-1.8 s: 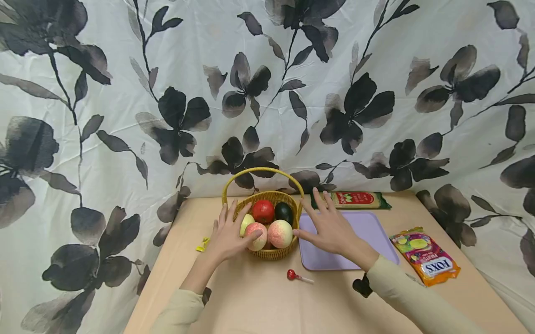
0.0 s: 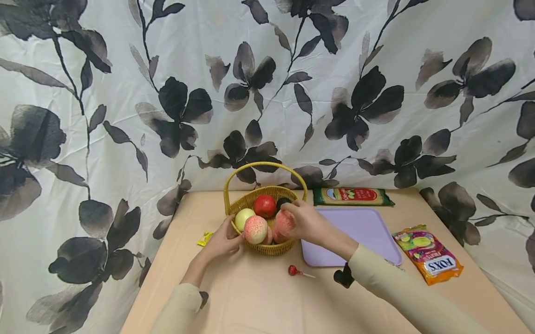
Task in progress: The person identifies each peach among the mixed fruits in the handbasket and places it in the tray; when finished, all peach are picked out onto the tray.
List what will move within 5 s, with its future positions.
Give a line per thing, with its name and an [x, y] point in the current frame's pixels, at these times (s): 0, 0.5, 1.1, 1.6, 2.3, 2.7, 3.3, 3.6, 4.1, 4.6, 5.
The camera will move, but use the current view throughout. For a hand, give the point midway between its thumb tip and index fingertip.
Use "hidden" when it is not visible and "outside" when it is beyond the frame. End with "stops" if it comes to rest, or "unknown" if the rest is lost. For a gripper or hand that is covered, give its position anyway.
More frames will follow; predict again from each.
pink-yellow peach: [285, 222] [325, 217] [327, 245] [312, 251] stops
pink-yellow peach: [256, 229] [256, 229] [256, 229] [256, 229] [256, 229] [256, 229] [256, 229] [256, 229] [239, 221] stops
right hand: [282, 224] [320, 219] [322, 247] [309, 251] [307, 252] [309, 248] [277, 217] [243, 216] [233, 224] [231, 224] [239, 223]

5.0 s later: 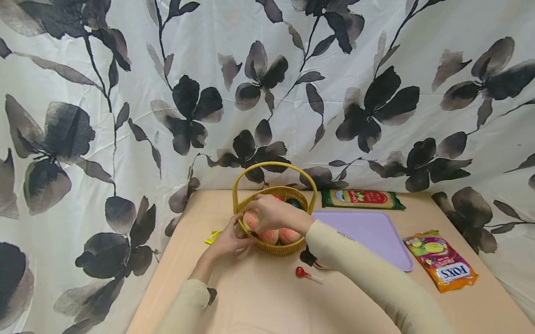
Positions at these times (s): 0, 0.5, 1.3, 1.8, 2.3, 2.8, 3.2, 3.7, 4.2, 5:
pink-yellow peach: [252, 219] [296, 209] [355, 231] [351, 245] [349, 252] stops
right hand: [249, 222] [289, 212] [349, 233] [347, 248] [345, 256] [344, 256] [345, 256] [330, 232] [286, 226] [282, 232]

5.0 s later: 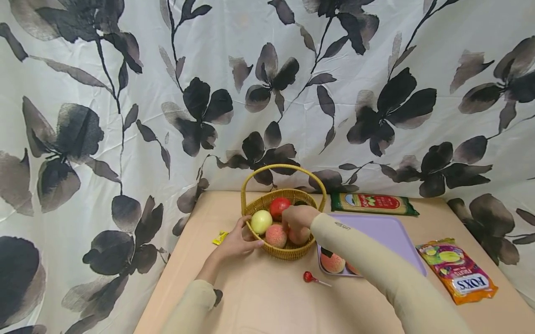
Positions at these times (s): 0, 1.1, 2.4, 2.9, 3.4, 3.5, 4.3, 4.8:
pink-yellow peach: [298, 234] [301, 223] [393, 254] [389, 263] stops
right hand: [290, 236] [298, 225] [392, 255] [387, 264] [386, 264] [385, 264] [383, 259] [340, 238]

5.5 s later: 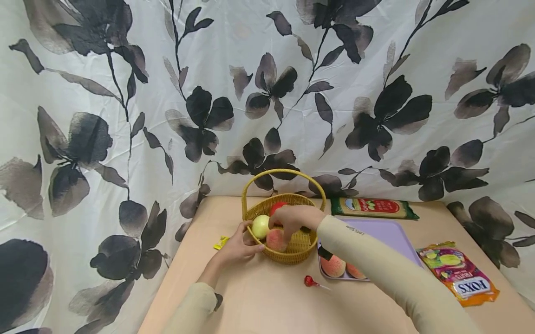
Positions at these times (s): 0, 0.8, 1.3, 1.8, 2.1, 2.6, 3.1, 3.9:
pink-yellow peach: [277, 240] [277, 241] [282, 242] [287, 234] [300, 233] [343, 231] [399, 241] [416, 267]
right hand: [275, 238] [274, 246] [281, 249] [283, 238] [295, 236] [339, 234] [396, 242] [410, 266]

